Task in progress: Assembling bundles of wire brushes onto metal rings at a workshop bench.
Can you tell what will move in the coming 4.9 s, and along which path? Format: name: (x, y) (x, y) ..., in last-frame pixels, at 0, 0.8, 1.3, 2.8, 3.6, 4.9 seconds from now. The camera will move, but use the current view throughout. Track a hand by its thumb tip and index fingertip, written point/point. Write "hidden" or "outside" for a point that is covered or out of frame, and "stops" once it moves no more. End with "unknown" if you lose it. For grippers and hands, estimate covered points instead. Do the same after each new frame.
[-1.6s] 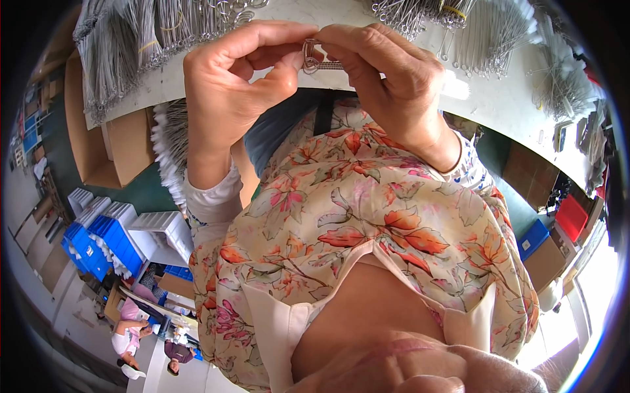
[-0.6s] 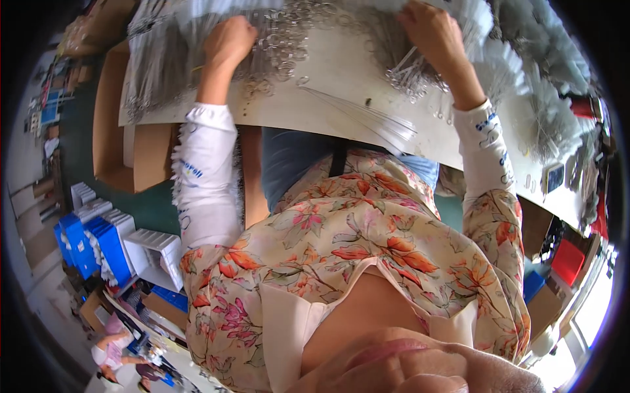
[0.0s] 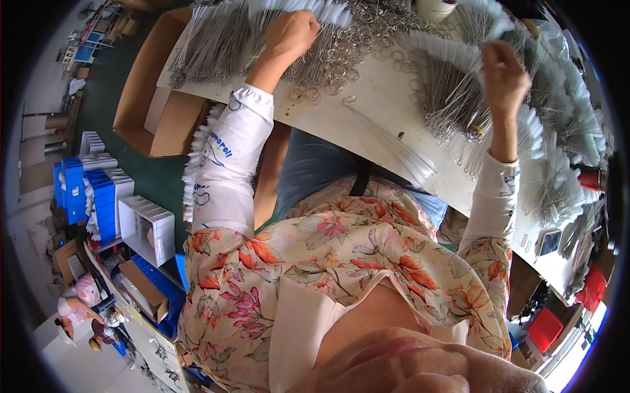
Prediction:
small bunch of wire brushes: hidden hidden (184, 16) (419, 24) (449, 61) (433, 144)
left hand: (316, 24)/(311, 26) (197, 36)/(192, 42) (186, 30)/(192, 24) (404, 43)/(410, 52) (432, 83)/(436, 93) (457, 184)/(477, 113)
right hand: (488, 45)/(486, 44) (524, 149)/(525, 154) (564, 194)/(565, 193) (552, 188)/(550, 195) (597, 204)/(596, 204) (438, 147)/(430, 145)

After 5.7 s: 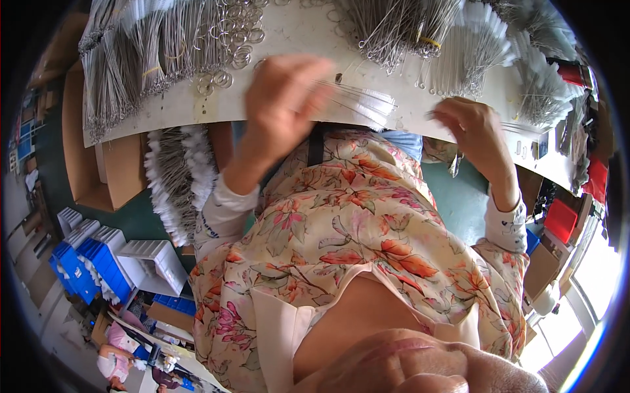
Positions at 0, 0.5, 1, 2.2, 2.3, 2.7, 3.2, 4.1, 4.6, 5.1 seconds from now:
wire brush set on a metal ring: (349, 99) (284, 82) (308, 104) (284, 92) (278, 88) (255, 109) (240, 120) (212, 193) (208, 242) (259, 278)
small bunch of wire brushes: (497, 126) (402, 95) hidden hidden hidden hidden hidden hidden hidden hidden
left hand: (333, 88)/(326, 65) (269, 68)/(267, 68) (276, 93)/(288, 73) (257, 64)/(277, 59) (262, 73)/(277, 57) (228, 99)/(233, 86) (194, 82)/(207, 77) (250, 68)/(247, 78) (201, 146)/(199, 149) (239, 213)/(242, 220)
right hand: (443, 117)/(441, 118) (313, 96)/(311, 93) (321, 119)/(321, 117) (306, 91)/(298, 87) (299, 87)/(293, 83) (259, 98)/(256, 96) (243, 90)/(241, 88) (284, 63)/(284, 72) (257, 162)/(261, 155) (284, 180)/(283, 172)

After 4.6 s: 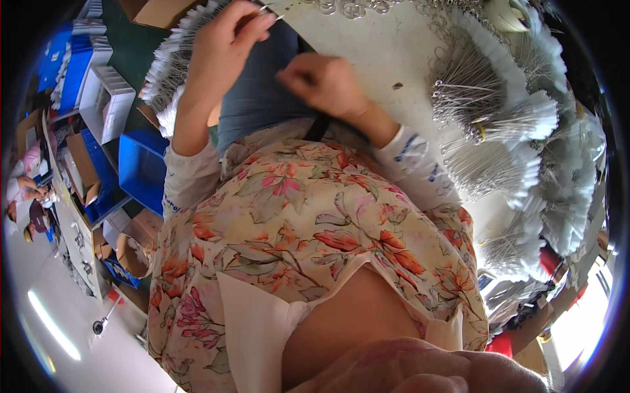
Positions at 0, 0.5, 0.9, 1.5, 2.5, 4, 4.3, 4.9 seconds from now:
wire brush set on a metal ring: (181, 96) (177, 178) (190, 192) (203, 205) hidden hidden (181, 188) (187, 182)
left hand: (267, 22)/(261, 22) (214, 111)/(209, 119) (179, 147)/(181, 153) (185, 161)/(188, 165) (188, 191)/(194, 191) (178, 169)/(186, 170) (184, 146)/(190, 148) (178, 150)/(181, 149)
right hand: (283, 77)/(289, 77) (279, 115)/(283, 110) (322, 105)/(325, 99) (318, 120)/(321, 116) (318, 78)/(319, 73) (301, 87)/(299, 81) (312, 77)/(310, 74) (221, 70)/(220, 75)

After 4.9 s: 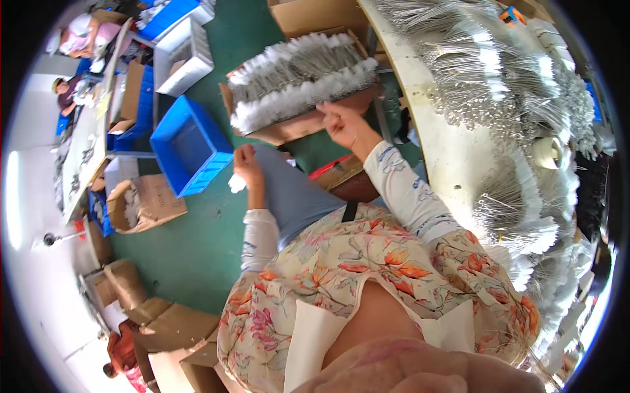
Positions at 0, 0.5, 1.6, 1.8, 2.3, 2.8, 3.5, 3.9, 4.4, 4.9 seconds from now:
wire brush set on a metal ring: (238, 177) (224, 100) (469, 120) (435, 95) (375, 61) (390, 54) (386, 60) (385, 73) (380, 71) (377, 72)
single thin wire brush: (323, 108) (379, 81) (515, 89) (469, 110) (406, 82) (404, 86) (432, 58) (398, 84) stops
left hand: (247, 145)/(249, 146) (255, 84)/(267, 82) (462, 35)/(476, 43) (436, 40)/(444, 32) (374, 19)/(379, 10) (384, 18)/(386, 12) (381, 35)/(385, 27) (372, 45)/(380, 24) (371, 54)/(378, 24) (369, 54)/(371, 24)
right hand: (328, 105)/(322, 108) (390, 45)/(366, 37) (470, 83)/(484, 64) (428, 76)/(437, 61) (406, 39)/(404, 9) (405, 53)/(398, 27) (394, 64)/(397, 45) (387, 65)/(385, 47) stops

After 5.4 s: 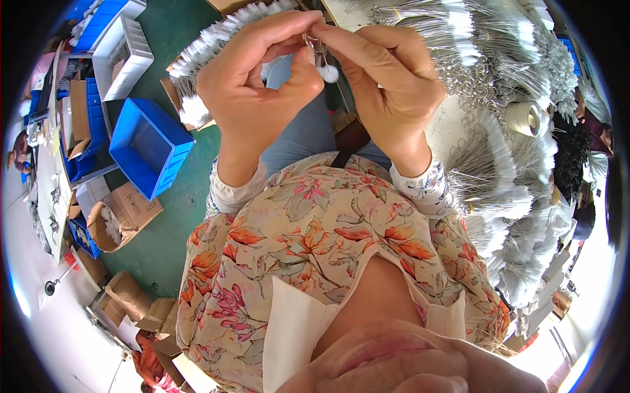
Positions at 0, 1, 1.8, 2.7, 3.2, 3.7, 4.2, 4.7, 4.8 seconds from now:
wire brush set on a metal ring: (323, 59) (304, 82) (298, 75) (311, 86) (293, 1) (296, 16) hidden hidden hidden
left hand: (298, 45)/(294, 13) (294, 50)/(301, 35) (294, 55)/(297, 39) (307, 83)/(316, 68) (311, 17)/(324, 13) (320, 34)/(321, 28) (318, 37)/(316, 33) (284, 9)/(281, 9) outside
right hand: (336, 49)/(325, 28) (353, 66)/(331, 52) (322, 59)/(314, 48) (342, 86)/(344, 84) (377, 111)/(377, 111) (380, 114)/(380, 111) (378, 116)/(378, 112) (365, 103)/(365, 101) (365, 101)/(365, 97)

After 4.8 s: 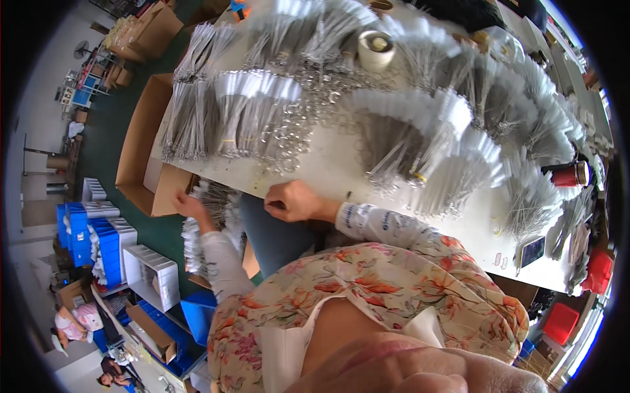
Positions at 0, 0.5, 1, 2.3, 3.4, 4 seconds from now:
small bunch of wire brushes: hidden hidden (288, 29) outside (318, 63) (374, 220)
left hand: (182, 182)/(180, 182) (312, 60)/(298, 62) (298, 32)/(300, 30) (255, 9)/(261, 7) (338, 94)/(349, 82) (387, 205)/(397, 195)
right hand: (275, 206)/(274, 204) (457, 110)/(454, 104) (437, 60)/(442, 71) (492, 79)/(494, 86) (496, 47)/(484, 46) (417, 162)/(402, 161)

